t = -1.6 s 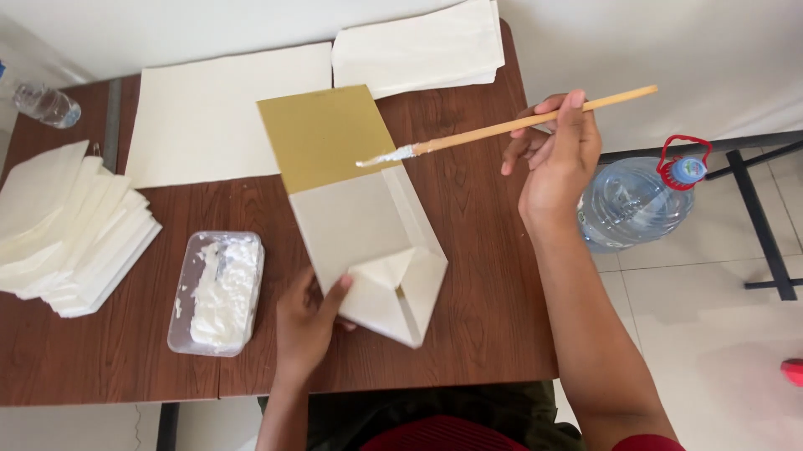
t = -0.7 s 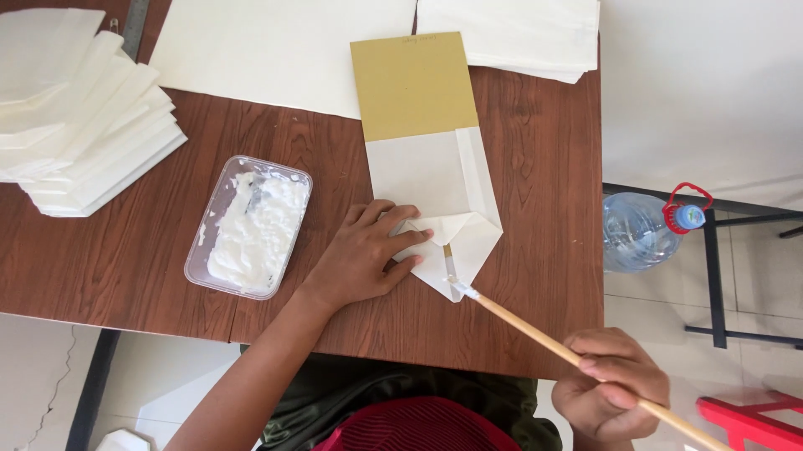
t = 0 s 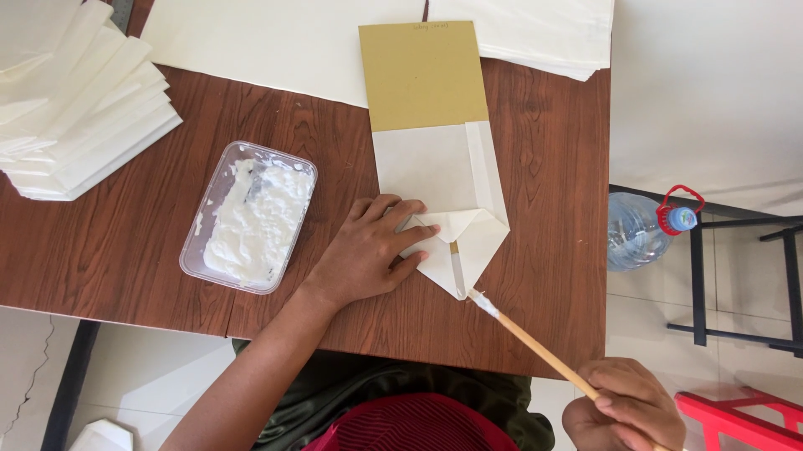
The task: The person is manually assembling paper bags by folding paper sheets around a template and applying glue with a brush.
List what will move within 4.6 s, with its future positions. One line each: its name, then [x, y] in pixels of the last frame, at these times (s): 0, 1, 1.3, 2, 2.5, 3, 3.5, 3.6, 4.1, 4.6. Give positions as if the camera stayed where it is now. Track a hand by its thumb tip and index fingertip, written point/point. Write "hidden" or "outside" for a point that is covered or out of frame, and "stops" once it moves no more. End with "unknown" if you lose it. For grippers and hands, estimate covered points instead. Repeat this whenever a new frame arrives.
wooden glue brush: [571, 375] [562, 378] [538, 364] [531, 373] [498, 222] [256, 144] [247, 161] stops
yellow cardboard template: [428, 106] [428, 106] [428, 106] [428, 106] [428, 106] [428, 106] [428, 106] [428, 106] [434, 150] [438, 178]
white paper bag: [440, 197] [442, 196] [442, 196] [442, 197] [442, 193] [427, 242] [428, 259] [421, 250] [439, 246] [438, 276]
left hand: [422, 252]/[433, 231] [424, 251]/[434, 231] [423, 251]/[433, 231] [425, 253]/[435, 232] [426, 253]/[434, 231] [419, 293]/[420, 263] [422, 380]/[424, 287] [425, 377]/[426, 289] [427, 361]/[433, 295] [405, 350]/[416, 344]
right hand: [633, 417]/[604, 398] [613, 420]/[586, 392] [610, 435]/[584, 410] [587, 439]/[568, 412] [515, 226]/[492, 222] [203, 113]/[244, 137] [355, 185]/[365, 198] [426, 247]/[418, 241] [464, 348]/[449, 290] [475, 360]/[473, 349]

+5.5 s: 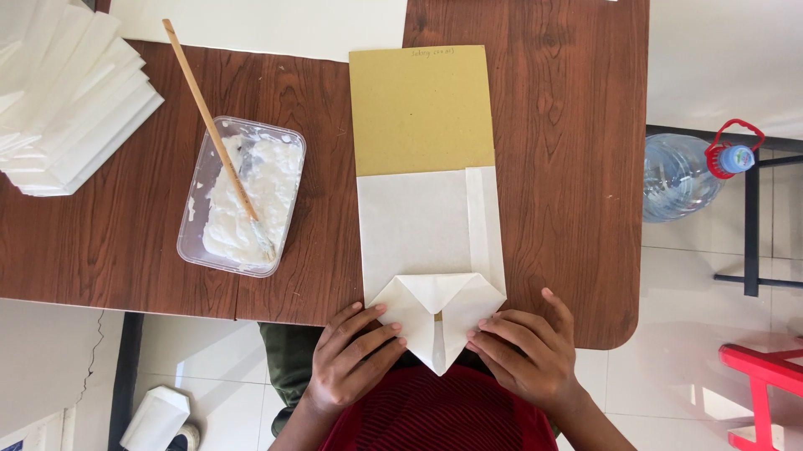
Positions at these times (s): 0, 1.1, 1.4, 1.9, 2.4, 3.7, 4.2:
left hand: [406, 340]/[400, 343] [419, 335]/[411, 330] [425, 333]/[416, 331] [412, 349]/[404, 339] [410, 337]/[417, 334] [411, 335]/[412, 331] [426, 339]/[415, 336]

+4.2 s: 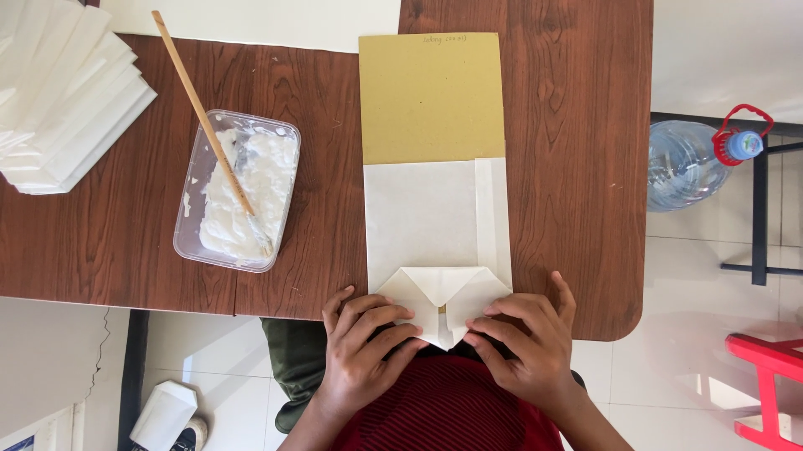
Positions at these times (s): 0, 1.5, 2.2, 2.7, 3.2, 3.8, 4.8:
left hand: [426, 335]/[415, 331] [430, 296]/[420, 304] [431, 291]/[411, 281] [421, 314]/[426, 266] [409, 318]/[427, 274] [402, 338]/[434, 298] [427, 327]/[428, 309]
right hand: [467, 330]/[474, 326] [458, 296]/[477, 304] [455, 297]/[501, 288] [472, 306]/[471, 253] [475, 314]/[474, 261] [477, 319]/[476, 261] [470, 342]/[471, 312]

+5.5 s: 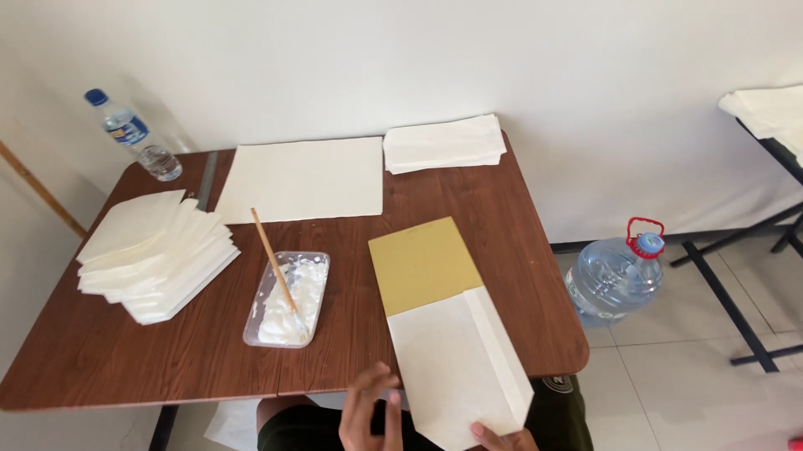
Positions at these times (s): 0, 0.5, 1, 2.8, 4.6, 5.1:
yellow cardboard template: [430, 283] [426, 268] [242, 97] [421, 260] hidden [689, 234]
white paper bag: [458, 370] [467, 363] [477, 357] [134, 242] [131, 236] [131, 236]
white paper sheet: [305, 179] [305, 179] [305, 179] [305, 179] [361, 158] [437, 222]
left hand: [399, 395]/[400, 380] [362, 305]/[367, 283] [75, 166]/[95, 167] [96, 262]/[61, 265] [432, 203]/[439, 195] [488, 256]/[489, 240]

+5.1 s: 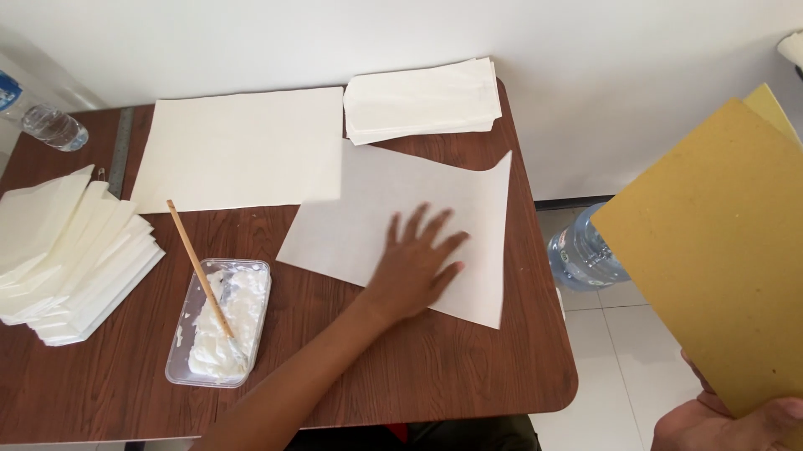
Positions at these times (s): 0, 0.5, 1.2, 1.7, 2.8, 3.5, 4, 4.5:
yellow cardboard template: [721, 257] [606, 269] [431, 255] [435, 254] [420, 255] [424, 255] stops
white paper sheet: [401, 228] [406, 325] [391, 309] [390, 321] [395, 329] stops
left hand: [464, 269]/[468, 244] [510, 366]/[481, 294] [446, 320]/[435, 278] [370, 345]/[332, 297] [341, 334]/[327, 290] stops
right hand: outside/[765, 346] [686, 439]/[659, 400] [483, 354]/[451, 334] [512, 371]/[461, 316] [453, 370]/[450, 312] [455, 368]/[456, 312] [456, 370]/[458, 310] [463, 368]/[461, 313]

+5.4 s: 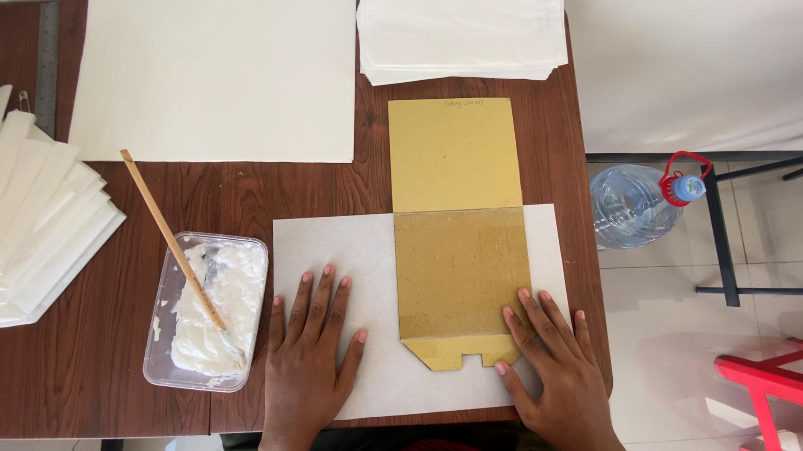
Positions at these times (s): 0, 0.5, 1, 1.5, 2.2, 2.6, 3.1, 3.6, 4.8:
white paper sheet: [412, 311] [412, 311] [412, 311] [412, 311] [412, 311] [412, 311] [412, 311] [393, 309] [461, 308]
right hand: [499, 364]/[505, 309] [504, 361]/[511, 309] [504, 361]/[511, 309] [508, 362]/[513, 311] [509, 361]/[515, 312] [514, 362]/[514, 312] [517, 364]/[518, 314] [512, 369]/[514, 316] [498, 406]/[519, 333]

